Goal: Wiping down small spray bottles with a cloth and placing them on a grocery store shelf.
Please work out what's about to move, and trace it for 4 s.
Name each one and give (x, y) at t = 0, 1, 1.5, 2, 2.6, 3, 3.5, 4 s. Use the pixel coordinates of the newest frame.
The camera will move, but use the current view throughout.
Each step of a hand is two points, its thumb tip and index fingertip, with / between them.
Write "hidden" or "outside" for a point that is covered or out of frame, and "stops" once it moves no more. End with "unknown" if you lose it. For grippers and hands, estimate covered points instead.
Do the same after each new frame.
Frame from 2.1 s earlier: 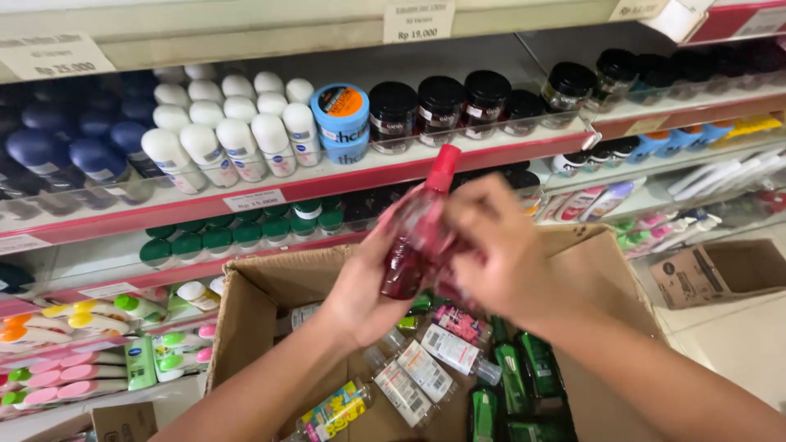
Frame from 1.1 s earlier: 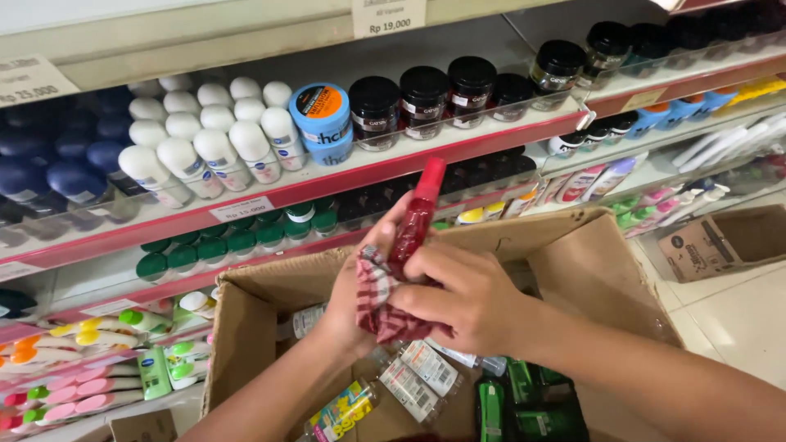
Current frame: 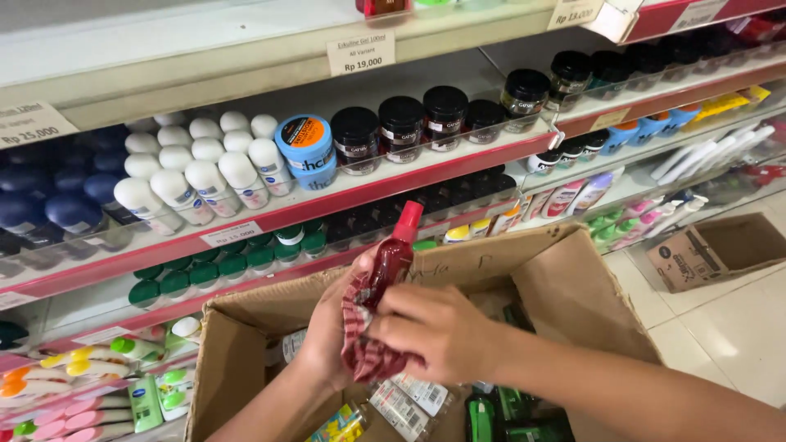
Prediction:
red spray bottle: (392, 264) (386, 294) (399, 303) (388, 273) (397, 246) (379, 254) (381, 261) (380, 282)
red and white checked cloth: (368, 334) (426, 242) (431, 244) (378, 343) (391, 327) (377, 338) (370, 339) (398, 262)
left hand: (359, 260)/(392, 250) (369, 263)/(395, 241) (376, 268)/(398, 237) (369, 263)/(388, 244) (360, 255)/(394, 262) (350, 257)/(371, 235) (357, 259)/(381, 237) (364, 262)/(395, 265)
right hand: (394, 333)/(386, 312) (426, 278)/(425, 249) (429, 267)/(426, 241) (391, 325)/(393, 300) (398, 339)/(403, 316) (401, 337)/(400, 314) (398, 336)/(392, 319) (401, 295)/(402, 269)

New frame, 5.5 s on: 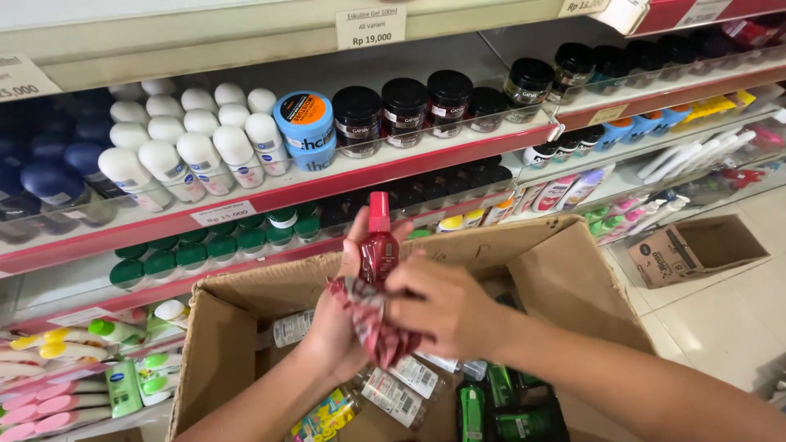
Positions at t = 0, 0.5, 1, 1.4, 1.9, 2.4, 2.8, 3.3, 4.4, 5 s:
red spray bottle: (378, 255) (365, 255) (347, 254) (387, 246) (380, 264) (377, 264) (395, 251) (386, 250) (421, 246) (404, 259)
red and white checked cloth: (378, 323) (362, 337) (364, 324) (383, 344) (380, 358) (374, 368) (394, 302) (386, 341) (395, 324) (408, 272)
left hand: (348, 240)/(382, 219) (333, 228)/(383, 242) (308, 230)/(359, 241) (347, 243)/(380, 240) (364, 256)/(380, 232) (349, 236)/(399, 250) (368, 247)/(407, 260) (360, 238)/(383, 222) (387, 254)/(423, 233) (374, 250)/(415, 253)
right hand: (398, 324)/(396, 303) (389, 342)/(389, 331) (391, 322)/(391, 311) (402, 342)/(405, 312) (400, 354)/(399, 330) (393, 363)/(397, 338) (415, 303)/(413, 271) (407, 338)/(413, 316) (418, 336)/(422, 311) (427, 306)/(420, 274)

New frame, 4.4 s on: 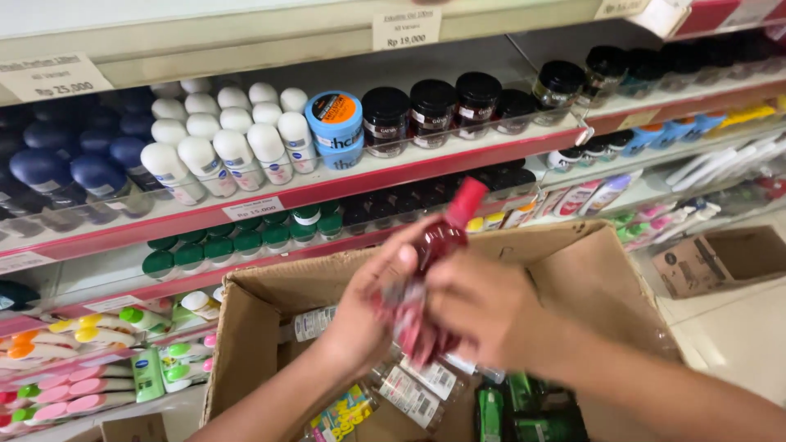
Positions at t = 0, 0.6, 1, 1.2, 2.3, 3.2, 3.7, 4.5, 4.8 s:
red spray bottle: (437, 243) (420, 257) (427, 245) (424, 265) (360, 238) (372, 152) outside outside outside
red and white checked cloth: (414, 319) (426, 268) (411, 329) (459, 244) (427, 285) hidden hidden hidden hidden
left hand: (405, 251)/(439, 231) (392, 247)/(432, 250) (392, 240)/(432, 224) (395, 243)/(428, 236) (335, 226)/(347, 217) (367, 158)/(361, 100) outside outside outside
right hand: (436, 332)/(440, 306) (444, 302)/(437, 271) (431, 337)/(431, 315) (458, 276)/(464, 246) (422, 305)/(428, 283) (414, 141)/(398, 90) (357, 1)/outside (359, 85)/outside (360, 91)/outside

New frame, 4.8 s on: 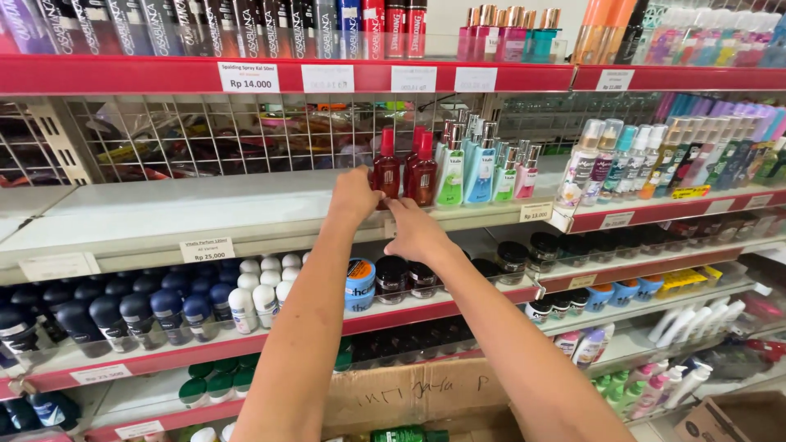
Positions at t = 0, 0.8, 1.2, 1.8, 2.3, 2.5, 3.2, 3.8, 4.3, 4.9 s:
red spray bottle: (386, 168) (389, 169) (390, 168) (389, 168) (392, 188) hidden hidden hidden hidden hidden
red spray bottle: hidden hidden hidden hidden hidden hidden outside outside (419, 418) (375, 339)
left hand: (382, 196)/(370, 179) (386, 195)/(373, 184) (385, 196)/(375, 184) (385, 195)/(375, 186) (384, 176)/(371, 160) (414, 274)/(408, 274) outside outside (431, 400)/outside (365, 322)/(385, 329)
right hand: (389, 253)/(390, 198) (386, 248)/(392, 200) (387, 247)/(393, 201) (390, 247)/(393, 202) (396, 278)/(390, 235) (407, 379)/(396, 358) outside outside (438, 380)/(428, 374) outside

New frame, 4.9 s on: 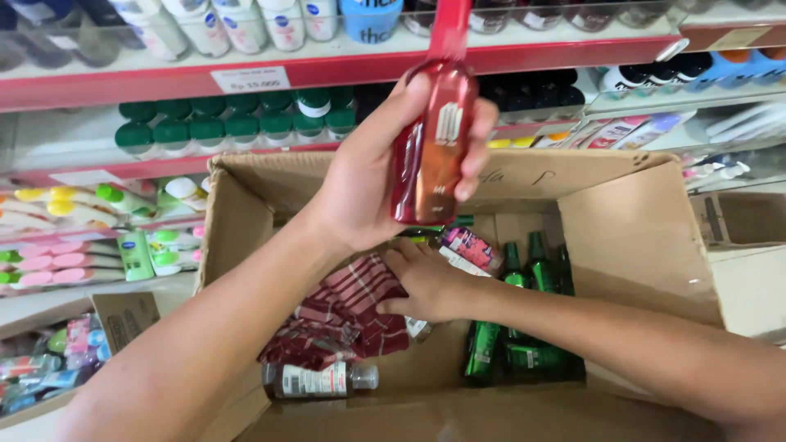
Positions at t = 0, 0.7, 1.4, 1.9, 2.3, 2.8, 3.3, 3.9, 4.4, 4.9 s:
red and white checked cloth: (338, 313) (281, 351) (503, 191) (471, 195) (549, 166) (548, 154) (551, 139) (521, 199) (515, 216) (677, 94)
red spray bottle: (436, 123) (434, 136) (507, 137) (493, 128) (481, 129) (443, 146) (464, 144) (492, 142) (488, 145) (457, 212)
left hand: (419, 83)/(456, 103) (413, 91)/(471, 98) (462, 201)/(490, 180) (474, 168)/(507, 140) (479, 174)/(490, 117) (436, 142)/(448, 107) (432, 146)/(491, 149) (433, 135)/(499, 121) (445, 138)/(509, 146) (447, 168)/(477, 157)
right hand: (383, 302)/(383, 253) (324, 336)/(289, 309) (451, 321)/(448, 254) (439, 300)/(416, 222) (496, 231)/(482, 129) (448, 281)/(450, 158) (470, 217)/(441, 175) (446, 225)/(429, 180) (440, 244)/(421, 205) (491, 178)/(515, 103)

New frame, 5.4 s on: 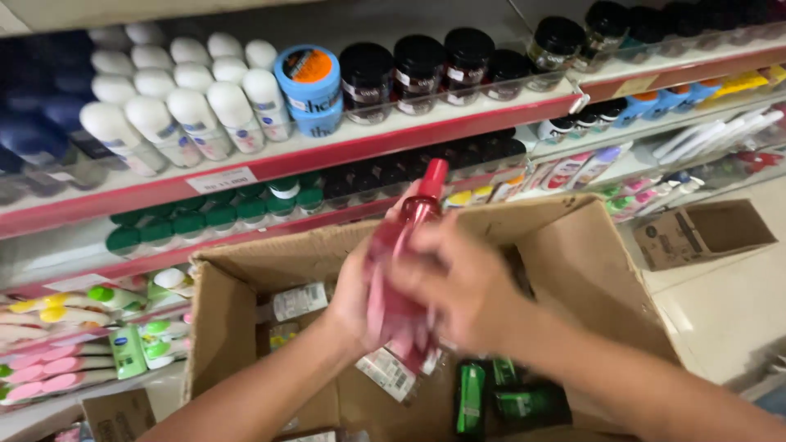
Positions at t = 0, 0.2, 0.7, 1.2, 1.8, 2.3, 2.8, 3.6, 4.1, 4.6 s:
red and white checked cloth: (399, 295) (435, 223) (412, 282) (391, 295) (414, 330) (402, 335) (451, 224) (417, 277) (404, 330) (408, 303)
red spray bottle: (418, 221) (400, 254) (413, 227) (397, 218) (409, 238) (406, 242) (412, 279) (414, 238) (402, 227) (414, 236)
left hand: (382, 233)/(423, 225) (379, 221)/(410, 210) (386, 225)/(425, 216) (362, 209)/(400, 198) (392, 228)/(420, 198) (383, 231)/(417, 217) (389, 234)/(429, 222) (383, 227)/(425, 243) (374, 220)/(413, 221) (387, 226)/(418, 215)
right hand: (408, 282)/(392, 257) (417, 263)/(420, 205) (422, 265)/(422, 221) (402, 293)/(380, 268) (422, 293)/(408, 266) (404, 330)/(392, 311) (421, 269)/(415, 238) (418, 279)/(404, 246) (411, 326)/(388, 306) (413, 308)/(393, 291)

